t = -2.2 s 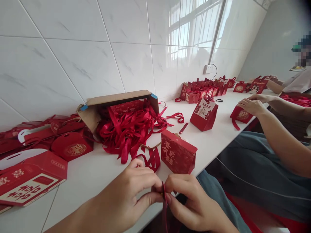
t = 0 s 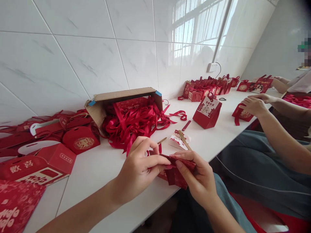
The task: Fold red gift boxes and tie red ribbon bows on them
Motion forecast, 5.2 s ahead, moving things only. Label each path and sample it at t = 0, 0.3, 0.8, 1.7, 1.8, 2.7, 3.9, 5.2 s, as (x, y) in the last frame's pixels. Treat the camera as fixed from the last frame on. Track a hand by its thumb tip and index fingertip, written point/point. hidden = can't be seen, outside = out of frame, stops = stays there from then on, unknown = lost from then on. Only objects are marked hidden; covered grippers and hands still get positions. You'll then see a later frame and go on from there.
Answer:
red floral gift box with gold characters: (177, 171) (171, 172) (168, 171) (163, 163) (164, 162) (172, 164) (172, 162) (173, 161)
short red ribbon: (169, 171) (166, 164) (166, 162) (172, 158) (175, 158) (188, 179) (187, 180) (188, 177)
left hand: (165, 159)/(171, 164) (164, 158)/(167, 162) (163, 160)/(164, 156) (161, 155)/(162, 156) (161, 155)/(161, 156) (172, 174)/(175, 177) (173, 176)/(178, 177) (174, 169)/(176, 175)
right hand: (179, 164)/(174, 160) (179, 163)/(175, 161) (175, 169)/(171, 165) (181, 167)/(181, 167) (184, 167)/(186, 169) (181, 175)/(178, 170) (184, 184)/(180, 176) (175, 182)/(175, 169)

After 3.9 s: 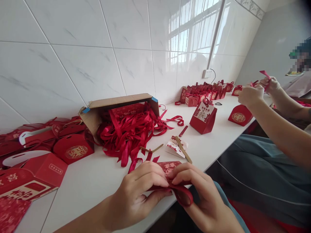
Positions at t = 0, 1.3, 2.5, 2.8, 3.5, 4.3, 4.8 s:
red floral gift box with gold characters: (168, 172) (165, 173) (165, 187) (163, 190) (213, 138) (197, 106) (197, 106)
short red ribbon: (182, 194) (183, 190) (180, 178) (174, 178) (222, 121) hidden hidden
left hand: (168, 189)/(173, 191) (168, 182)/(170, 188) (166, 183)/(172, 178) (160, 177)/(171, 177) (173, 195)/(182, 191) (145, 182)/(149, 165) unknown
right hand: (180, 197)/(175, 189) (170, 196)/(169, 182) (171, 204)/(172, 171) (177, 208)/(173, 179) (215, 141)/(218, 141) (195, 148)/(193, 142) (196, 148)/(194, 142)

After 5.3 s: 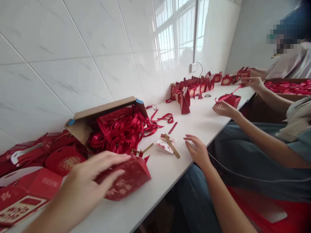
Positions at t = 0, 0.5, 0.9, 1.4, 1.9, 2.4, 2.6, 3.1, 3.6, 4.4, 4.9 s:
red floral gift box with gold characters: (126, 177) (151, 176) (158, 170) (151, 166) (138, 152) stops
short red ribbon: (173, 128) (173, 128) (173, 128) (170, 131) (179, 128) (158, 162) (154, 167) (162, 174) (163, 176) (166, 184) (163, 186)
left hand: (123, 171)/(125, 159) (145, 161)/(140, 151) (149, 159)/(147, 159) (145, 155)/(141, 153) (135, 145)/(120, 140) (154, 175)/(158, 169) (153, 171)/(158, 172) (160, 174)/(165, 180) (162, 175)/(165, 181) (161, 177)/(160, 185) (157, 180)/(160, 179)
right hand: (187, 140)/(182, 138) (160, 156)/(161, 155) (178, 131)/(171, 137) (167, 132)/(167, 130) (175, 128)/(176, 127) (160, 165)/(150, 160) (158, 171)/(147, 165) (161, 180)/(155, 169) (160, 179)/(159, 176) (161, 185)/(165, 183) (163, 185)/(165, 184)

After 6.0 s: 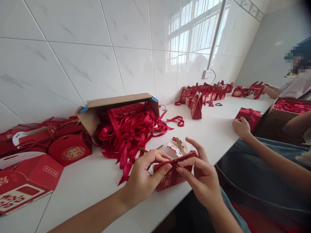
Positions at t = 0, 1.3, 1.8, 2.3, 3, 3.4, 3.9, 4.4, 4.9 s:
red floral gift box with gold characters: (173, 172) (180, 186) (189, 180) (183, 191) (187, 192) (189, 194) (190, 191) (189, 185) (188, 185)
short red ribbon: (175, 166) (181, 187) (155, 187) (163, 203) (173, 209) (173, 211) outside outside (181, 220)
left hand: (168, 165)/(168, 166) (185, 200)/(173, 178) (163, 187)/(164, 185) (151, 189)/(156, 189) (182, 197)/(189, 198) (180, 202)/(190, 203) outside outside (184, 213)/(194, 200)
right hand: (178, 167)/(177, 167) (184, 180)/(191, 176) (195, 184)/(207, 180) (187, 211)/(198, 204) (188, 217)/(199, 215) (190, 219)/(201, 215) (192, 209)/(207, 217) (191, 205)/(205, 212) (190, 203)/(203, 213)

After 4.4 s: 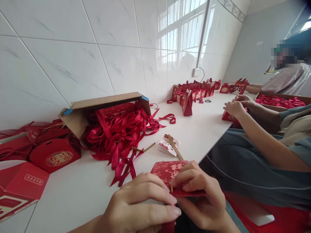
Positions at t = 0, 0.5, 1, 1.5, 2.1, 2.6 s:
red floral gift box with gold characters: (174, 178) (171, 177) (160, 196) (150, 203) (180, 177) (185, 110)
short red ribbon: (168, 227) (167, 211) (177, 214) (173, 203) (183, 152) hidden
left hand: (170, 223)/(186, 221) (171, 204)/(179, 191) (168, 203)/(179, 199) (167, 197)/(176, 191) (162, 176)/(159, 160) (159, 162)/(159, 158)
right hand: (178, 196)/(188, 200) (176, 195)/(186, 201) (179, 198)/(189, 200) (177, 192)/(185, 193) (194, 176)/(191, 162) (198, 137)/(210, 129)

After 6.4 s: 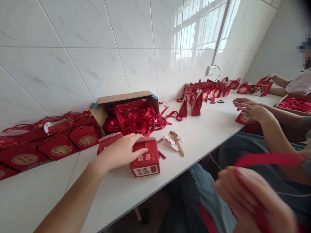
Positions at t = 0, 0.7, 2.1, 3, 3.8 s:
red gable box with cream label: (145, 159) (152, 162) (150, 163) (150, 165) (150, 167)
long red satin ribbon: (253, 162) (175, 184) (157, 163) (155, 166) (159, 162)
left hand: (147, 148)/(145, 138) (143, 153)/(151, 154) (142, 136)/(148, 135) (143, 141)/(147, 138) (143, 143)/(148, 137)
right hand: (219, 171)/(225, 198) (170, 179)/(185, 191) (153, 153)/(152, 146) (149, 146)/(154, 155) (148, 145)/(150, 155)

